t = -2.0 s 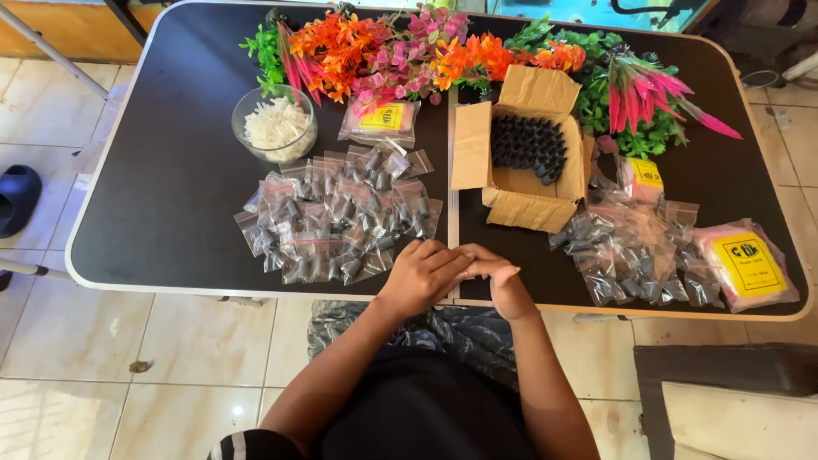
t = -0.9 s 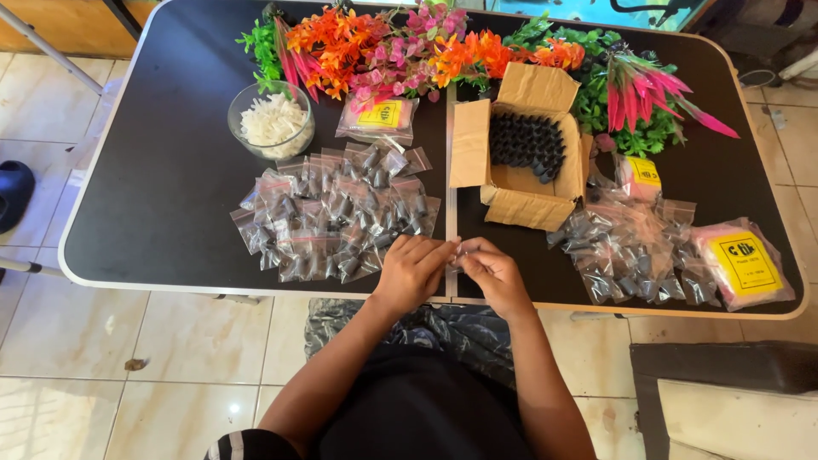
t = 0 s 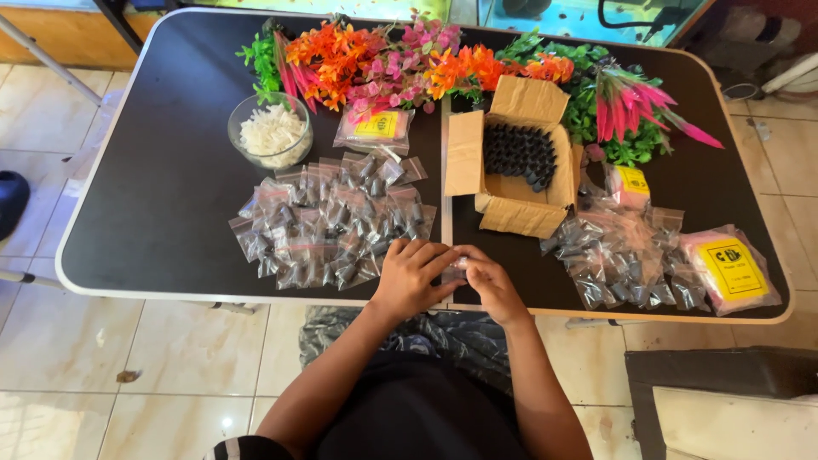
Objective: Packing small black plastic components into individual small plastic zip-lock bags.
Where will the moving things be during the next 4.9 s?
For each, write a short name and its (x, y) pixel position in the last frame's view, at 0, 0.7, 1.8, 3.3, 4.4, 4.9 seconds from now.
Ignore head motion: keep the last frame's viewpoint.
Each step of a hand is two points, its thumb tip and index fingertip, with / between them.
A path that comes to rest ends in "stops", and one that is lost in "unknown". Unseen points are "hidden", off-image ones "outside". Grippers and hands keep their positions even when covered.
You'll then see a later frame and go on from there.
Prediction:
small black plastic component: hidden hidden (479, 252) (437, 271) hidden hidden
left hand: (463, 278)/(459, 255) (461, 274)/(457, 250) (462, 275)/(454, 245) (455, 271)/(453, 251) (446, 256)/(450, 255) (441, 251)/(445, 254)
right hand: (464, 269)/(446, 266) (531, 209)/(537, 205) (492, 256)/(496, 255) (443, 275)/(449, 266) (441, 263)/(445, 259) (453, 261)/(453, 259)

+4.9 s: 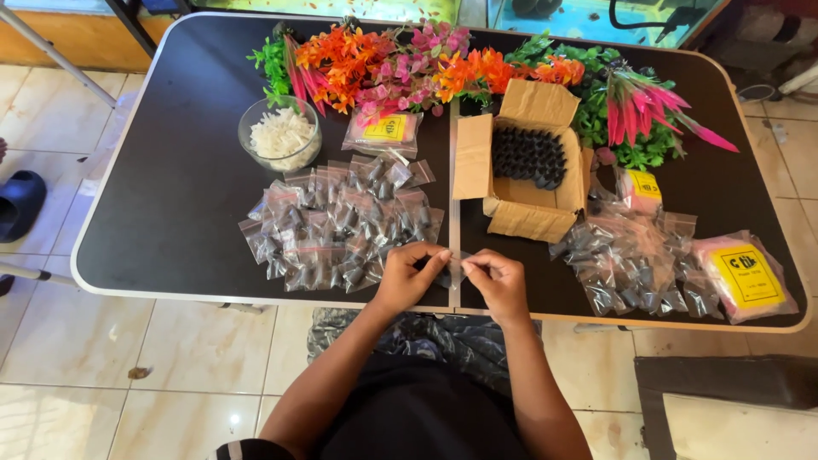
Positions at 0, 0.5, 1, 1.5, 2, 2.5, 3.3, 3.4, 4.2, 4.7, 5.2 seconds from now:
small clear zip-lock bag: (455, 267) (456, 261) (451, 276) (452, 275) (455, 274) (455, 272) (455, 271) (455, 271) (449, 265) (327, 202) hidden
small black plastic component: hidden hidden hidden hidden (459, 281) (450, 282) (448, 280) (448, 280) (443, 272) hidden hidden
left hand: (450, 253)/(453, 256) (450, 254)/(453, 258) (454, 272)/(455, 265) (454, 273)/(455, 268) (451, 270)/(451, 268) (448, 266)/(448, 266) (449, 266)/(450, 265) (447, 265)/(448, 266) (446, 259)/(448, 256) (333, 209)/(331, 198) (373, 181)/(375, 179)

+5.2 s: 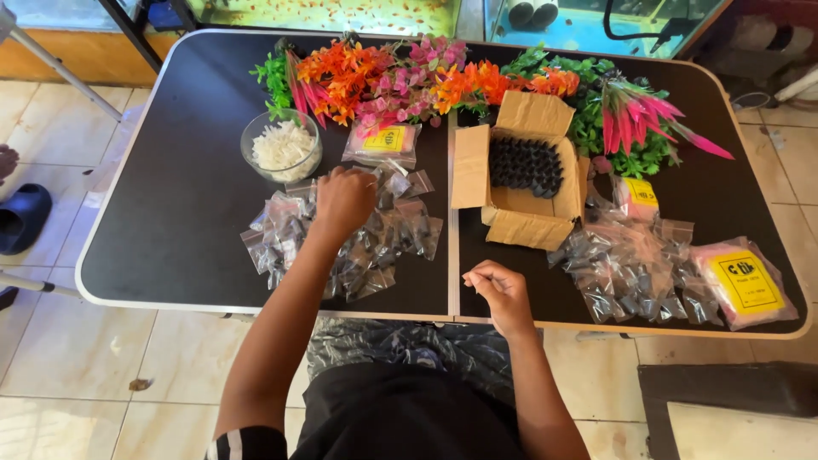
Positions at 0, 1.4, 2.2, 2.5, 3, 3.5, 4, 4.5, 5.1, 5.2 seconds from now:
small clear zip-lock bag: hidden hidden hidden hidden hidden hidden hidden (445, 250) (440, 274) (441, 275)
left hand: (372, 190)/(374, 189) (394, 173)/(385, 165) (408, 176)/(390, 158) (413, 177)/(397, 157) (414, 177)/(393, 147) (422, 164)/(394, 159) (387, 166)/(394, 163) (434, 263)/(446, 226) (452, 280)/(450, 251) (454, 284)/(451, 255)
right hand: (470, 275)/(466, 282) (470, 274)/(466, 282) (469, 274)/(465, 283) (469, 275)/(464, 283) (469, 274)/(464, 283) (469, 274)/(464, 283) (469, 276)/(465, 283) (472, 273)/(466, 257) (457, 281)/(454, 282) (456, 282)/(453, 282)

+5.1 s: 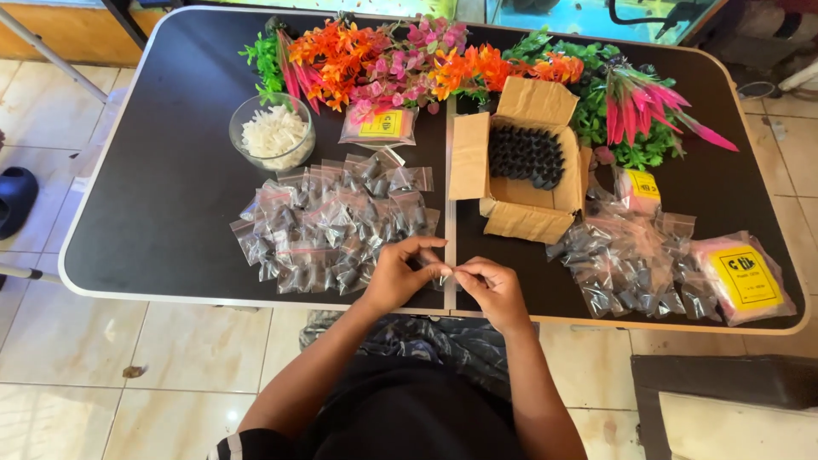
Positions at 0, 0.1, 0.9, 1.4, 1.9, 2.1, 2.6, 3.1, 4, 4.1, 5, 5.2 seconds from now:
small clear zip-lock bag: (438, 267) (439, 269) (456, 269) (446, 263) (459, 260) (457, 261) (453, 257) (452, 256) (454, 249) (453, 252) (450, 264) (448, 268)
left hand: (451, 274)/(449, 244) (453, 277)/(450, 247) (467, 305)/(445, 288) (463, 305)/(443, 301) (465, 296)/(455, 294) (461, 296)/(457, 291) (464, 299)/(455, 279) (460, 295)/(459, 279) (449, 277)/(448, 274) (448, 280)/(448, 277) (448, 276)/(445, 275) (449, 279)/(437, 289)
right hand: (456, 275)/(452, 275) (455, 275)/(451, 276) (452, 277)/(470, 288) (442, 288)/(478, 303) (445, 288)/(467, 304) (446, 285)/(464, 300) (455, 272)/(464, 297) (455, 270)/(460, 292) (444, 280)/(454, 273) (444, 277)/(453, 274) (454, 271)/(453, 271) (452, 277)/(450, 274)

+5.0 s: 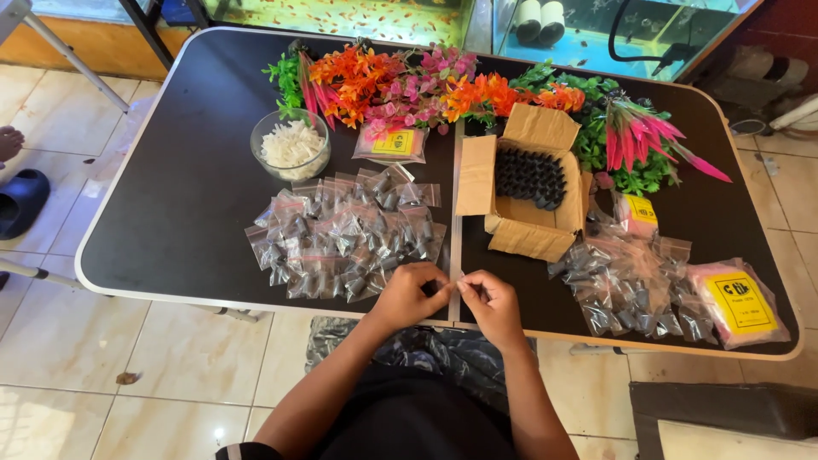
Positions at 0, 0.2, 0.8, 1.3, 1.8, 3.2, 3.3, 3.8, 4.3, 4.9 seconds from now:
small clear zip-lock bag: (455, 277) (453, 281) (450, 280) (452, 279) (452, 281) (457, 291) (456, 292) stops
left hand: (453, 289)/(450, 288) (454, 292)/(441, 302) (451, 289)/(435, 301) (452, 286)/(437, 299) (451, 288)/(436, 301) (468, 303)/(462, 275) (467, 307)/(461, 274) (466, 308)/(459, 275) (466, 309)/(460, 278) (469, 309)/(461, 282)

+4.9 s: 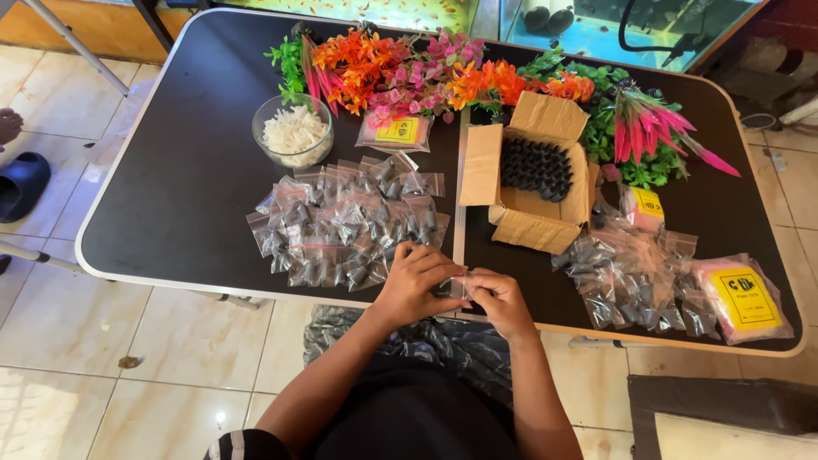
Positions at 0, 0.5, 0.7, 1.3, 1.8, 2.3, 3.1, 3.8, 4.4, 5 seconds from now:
small black plastic component: hidden hidden hidden hidden hidden hidden (521, 188) (475, 270) (454, 280) (442, 283)
right hand: (467, 290)/(456, 284) (454, 298)/(453, 283) (455, 298)/(454, 283) (459, 291)/(460, 277) (513, 211)/(518, 204) (505, 190)/(505, 178) (532, 193)/(534, 190) (494, 268)/(498, 267) (465, 277)/(468, 274) (464, 280)/(464, 277)

